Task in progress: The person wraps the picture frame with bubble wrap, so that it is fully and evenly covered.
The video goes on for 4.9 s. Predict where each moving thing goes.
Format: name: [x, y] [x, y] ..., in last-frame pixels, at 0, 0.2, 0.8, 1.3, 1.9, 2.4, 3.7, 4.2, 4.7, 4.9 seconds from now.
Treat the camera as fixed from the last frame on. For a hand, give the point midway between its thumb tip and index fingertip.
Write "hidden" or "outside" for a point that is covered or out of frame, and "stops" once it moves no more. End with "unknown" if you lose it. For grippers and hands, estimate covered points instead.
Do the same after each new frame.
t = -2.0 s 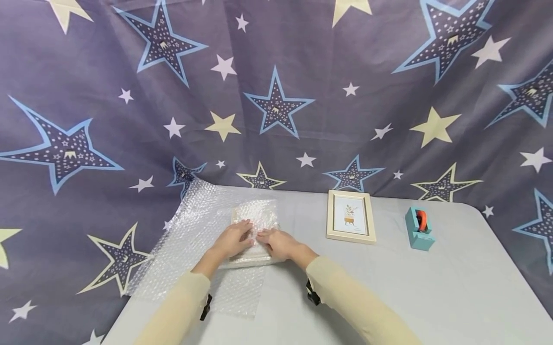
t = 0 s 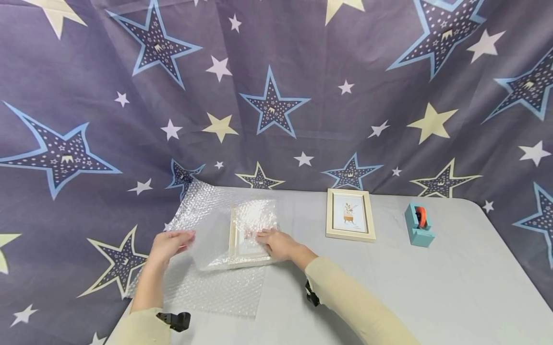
clear bubble wrap sheet: [235, 234] [239, 233] [248, 232] [252, 230] stops
left hand: [190, 233] [197, 227] [232, 223] [253, 233] [249, 236] [249, 241] [230, 244] [235, 240] [248, 238] [248, 238]

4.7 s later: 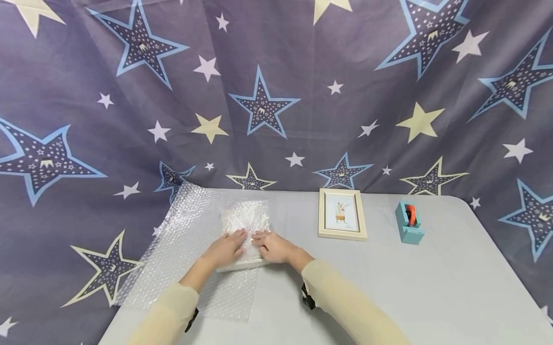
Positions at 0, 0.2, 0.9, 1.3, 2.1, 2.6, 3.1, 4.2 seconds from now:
right hand: [251, 243] [251, 243] [264, 239] [328, 227] [414, 219] [407, 225] [409, 225] [410, 219]

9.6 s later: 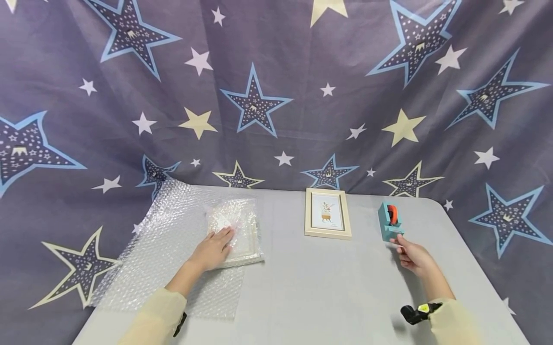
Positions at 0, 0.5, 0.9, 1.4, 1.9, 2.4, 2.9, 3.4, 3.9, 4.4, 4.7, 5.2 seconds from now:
strip of clear tape: [396, 234] [394, 234] [395, 234] [396, 235] [395, 235] [396, 235] [397, 236] [394, 235] [355, 233] [322, 233] [302, 231] [265, 222]
right hand: [386, 237] [390, 239] [388, 241] [388, 240] [389, 241] [393, 240] [394, 241] [385, 235] [350, 232] [317, 234] [298, 232] [260, 220]

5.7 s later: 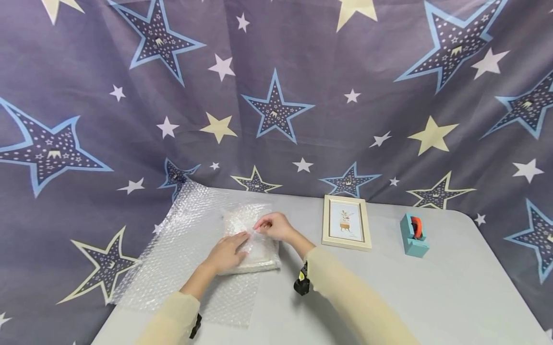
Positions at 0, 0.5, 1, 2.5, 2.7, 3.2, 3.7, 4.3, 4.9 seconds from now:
right hand: [254, 229] [248, 230] [245, 232] [251, 243] [251, 243] [251, 242] [251, 243] [248, 245] [252, 238]

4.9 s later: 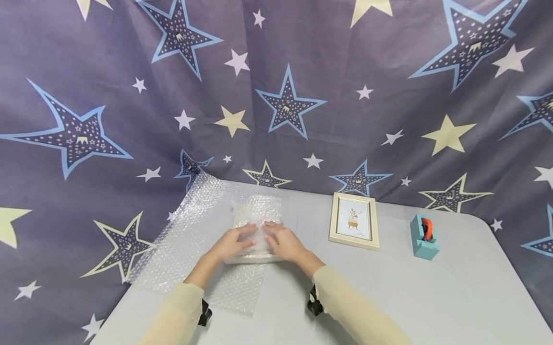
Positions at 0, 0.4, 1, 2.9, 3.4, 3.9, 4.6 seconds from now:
clear bubble wrap sheet: [257, 229] [256, 229] [256, 229] [399, 296] [410, 305] stops
light wooden picture frame: [257, 232] [256, 232] [257, 232] [399, 301] [411, 308] stops
left hand: [251, 234] [229, 223] [227, 227] [358, 275] [369, 287] [343, 263] [220, 221]
right hand: [260, 230] [279, 222] [277, 227] [424, 283] unknown

